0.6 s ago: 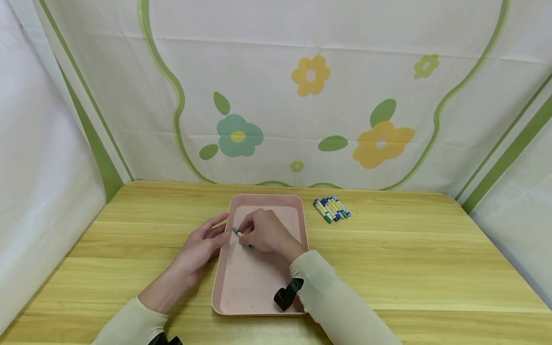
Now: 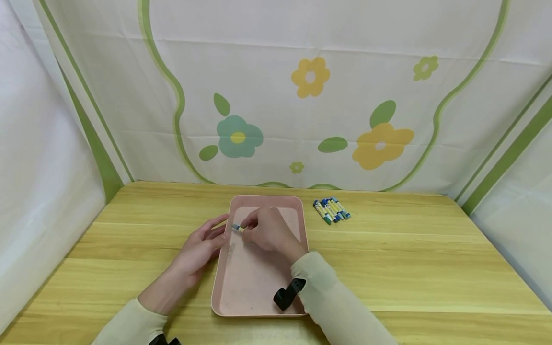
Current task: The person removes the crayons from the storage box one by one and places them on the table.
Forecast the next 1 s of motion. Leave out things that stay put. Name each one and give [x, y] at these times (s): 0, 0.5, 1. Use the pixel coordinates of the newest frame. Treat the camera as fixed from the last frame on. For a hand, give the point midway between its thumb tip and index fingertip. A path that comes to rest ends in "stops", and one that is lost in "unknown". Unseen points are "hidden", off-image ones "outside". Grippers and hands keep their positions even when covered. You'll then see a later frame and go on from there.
blue crayon with yellow wrapper: [242, 231] [243, 226] [243, 220]

